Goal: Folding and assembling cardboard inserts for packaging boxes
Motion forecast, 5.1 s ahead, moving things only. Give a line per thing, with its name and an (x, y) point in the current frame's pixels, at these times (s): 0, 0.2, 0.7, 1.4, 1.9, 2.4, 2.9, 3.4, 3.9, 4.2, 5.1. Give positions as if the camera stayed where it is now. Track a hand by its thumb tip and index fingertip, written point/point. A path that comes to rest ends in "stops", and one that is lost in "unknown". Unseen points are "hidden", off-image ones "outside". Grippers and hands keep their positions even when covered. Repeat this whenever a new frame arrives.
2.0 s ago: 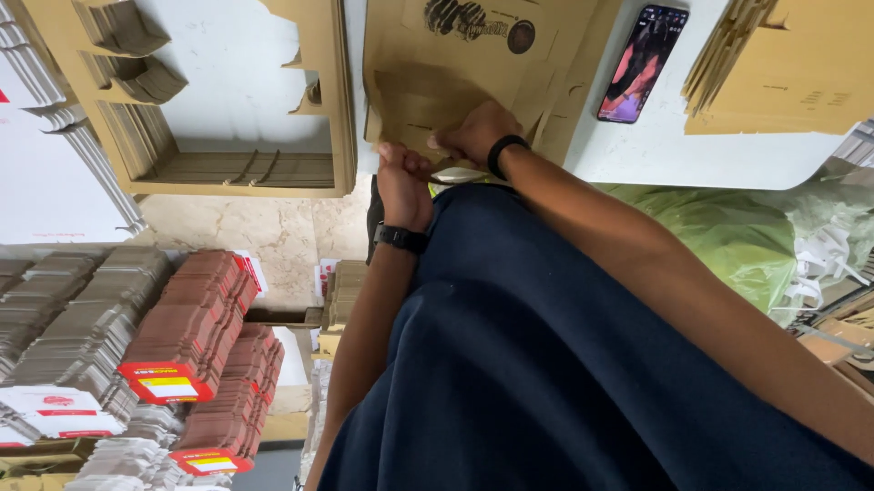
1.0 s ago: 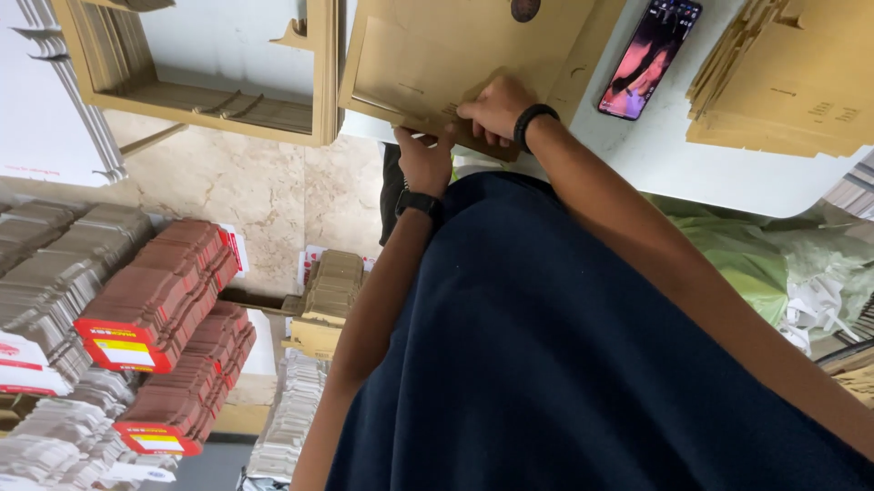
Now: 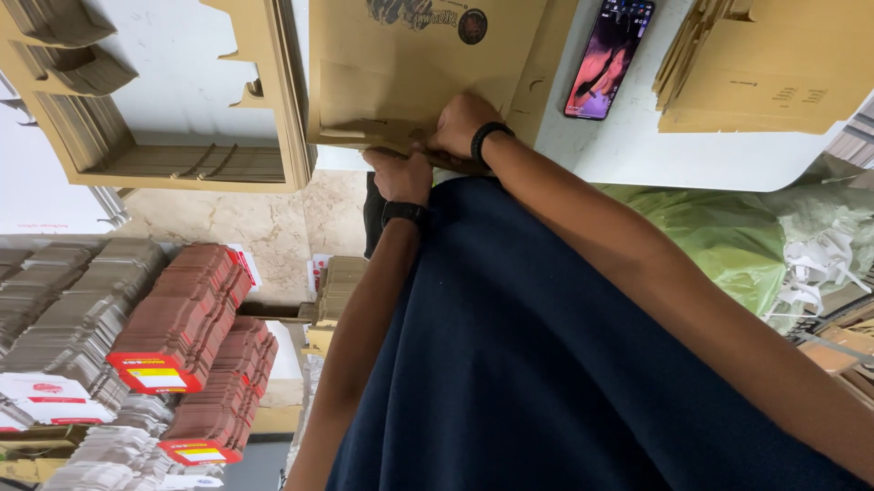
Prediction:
stack of printed brown die-cut cardboard sheets: (421, 68) (422, 68) (423, 67) (425, 69) (426, 68) (418, 52) (423, 38) (423, 40) (420, 40) (423, 40) (426, 34)
left hand: (414, 145)/(387, 152) (411, 132)/(386, 141) (390, 144)/(394, 153) (386, 140)/(370, 141) (398, 154)/(397, 168) (457, 142)/(515, 86) (417, 125)/(509, 80) (482, 159)/(508, 74) (488, 135)/(498, 67) (482, 139)/(499, 68) (349, 35)/outside
right hand: (430, 147)/(450, 155) (436, 146)/(448, 157) (434, 145)/(448, 154) (437, 139)/(445, 155) (501, 155)/(514, 158) (493, 160)/(509, 163) (494, 165)/(507, 158) (502, 170)/(512, 164) (486, 140)/(480, 157) (496, 145)/(491, 155) (494, 150)/(495, 160)

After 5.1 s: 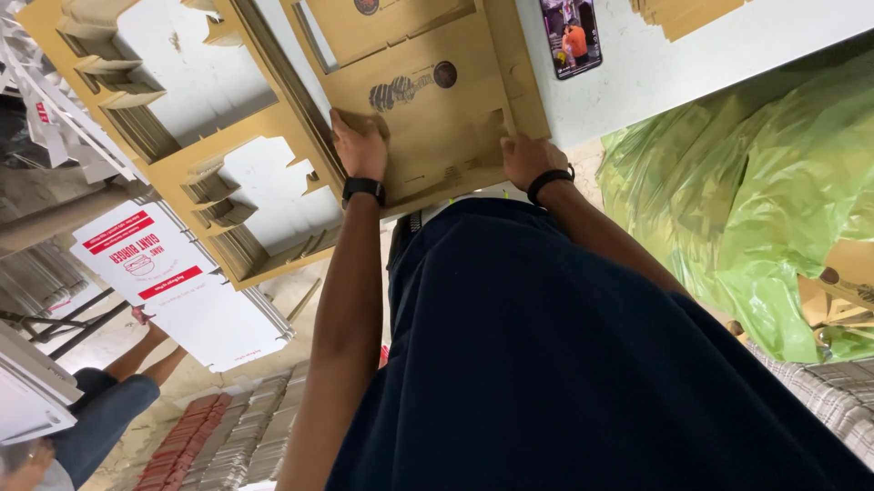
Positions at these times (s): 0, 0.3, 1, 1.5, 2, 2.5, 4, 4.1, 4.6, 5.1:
left hand: (367, 121)/(328, 108) (355, 107)/(328, 106) (369, 114)/(345, 111) (360, 102)/(344, 117) (369, 115)/(362, 128) (368, 152)/(358, 144) (378, 168)/(380, 176) (384, 159)/(373, 173) (396, 159)/(399, 167) (383, 141)/(369, 150)
right hand: (502, 139)/(516, 151) (509, 136)/(525, 151) (379, 116)/(402, 125) (361, 106)/(388, 125) (409, 130)/(409, 128) (372, 134)/(391, 153) (382, 157)/(401, 173) (379, 145)/(394, 167) (379, 143)/(389, 149) (398, 178)/(405, 185)

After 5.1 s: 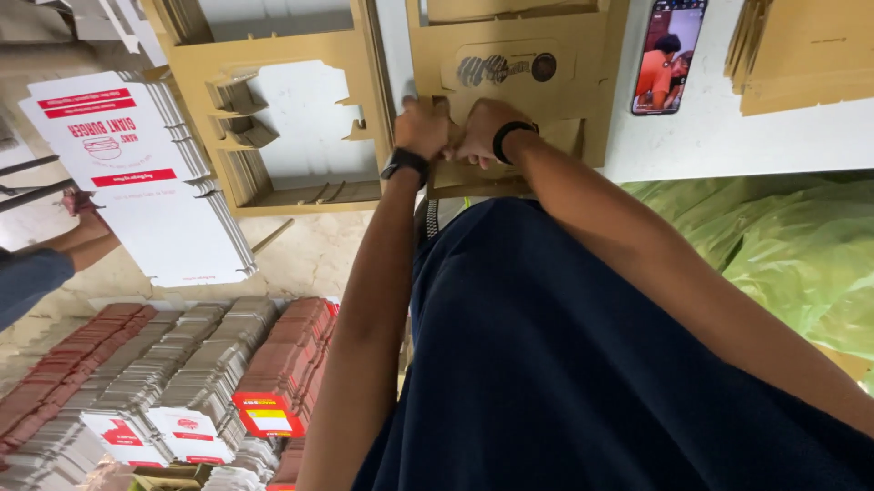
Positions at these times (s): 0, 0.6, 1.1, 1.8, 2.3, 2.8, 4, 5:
left hand: (444, 107)/(424, 110) (440, 98)/(419, 86) (455, 94)/(449, 59) (440, 94)/(405, 79) (457, 82)/(426, 9) (446, 70)/outside (446, 69)/(437, 18) (448, 72)/(440, 17)
right hand: (461, 154)/(466, 164) (468, 102)/(476, 128) (457, 97)/(474, 110) (661, 132)/(666, 99) (676, 113)/(681, 78) (654, 131)/(670, 98) (655, 132)/(684, 94) (656, 133)/(680, 105)

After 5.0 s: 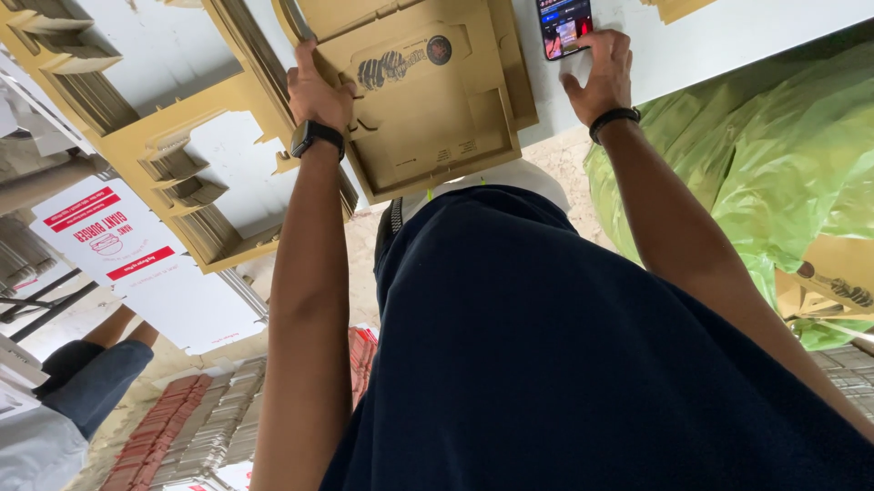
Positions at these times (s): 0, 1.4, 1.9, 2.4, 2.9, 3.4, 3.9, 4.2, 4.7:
right hand: (567, 78)/(577, 43) (570, 77)/(566, 26) (569, 79)/(575, 27) (568, 78)/(583, 23) (570, 77)/(559, 43) (571, 79)/(565, 41) (575, 78)/(557, 46) (570, 81)/(573, 41) (569, 80)/(573, 42)

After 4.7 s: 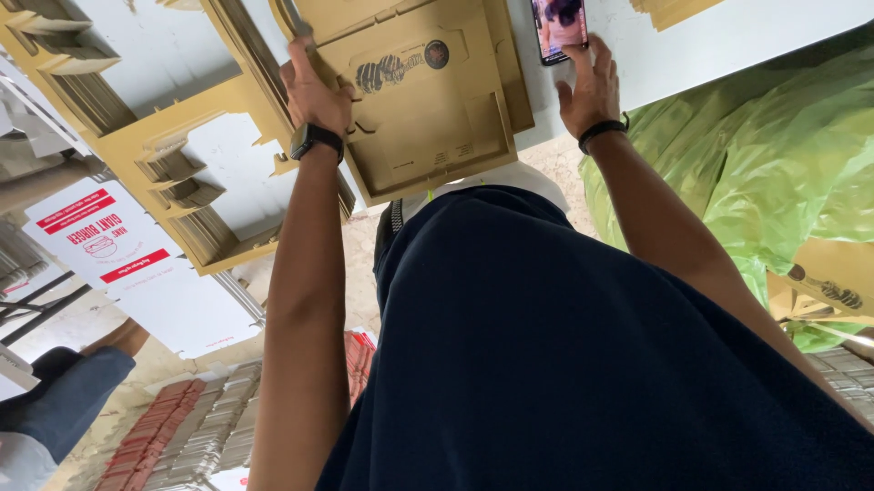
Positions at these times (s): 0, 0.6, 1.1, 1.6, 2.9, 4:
left hand: (340, 97)/(309, 40) (320, 12)/outside outside unknown
right hand: (564, 83)/(567, 46) (567, 84)/(554, 52) (566, 86)/(567, 47) (567, 84)/(566, 44) (557, 68)/(559, 35) (479, 24)/(491, 26)

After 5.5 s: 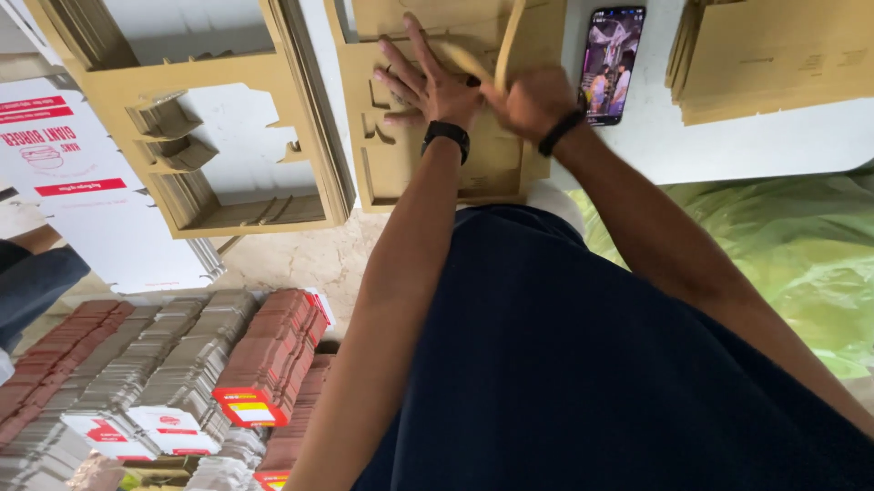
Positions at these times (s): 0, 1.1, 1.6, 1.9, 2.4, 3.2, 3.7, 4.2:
left hand: (489, 87)/(405, 21) (508, 108)/(424, 38) (507, 108)/(424, 34) (502, 111)/(424, 31) (497, 111)/(424, 30) (470, 116)/(420, 29) (489, 105)/(424, 31) (478, 86)/(410, 33)
right hand: (481, 76)/(522, 101) (518, 124)/(522, 120) (502, 127)/(533, 132) (498, 120)/(537, 146) (499, 124)/(535, 147) (488, 133)/(514, 153) (508, 105)/(513, 128) (506, 82)/(525, 91)

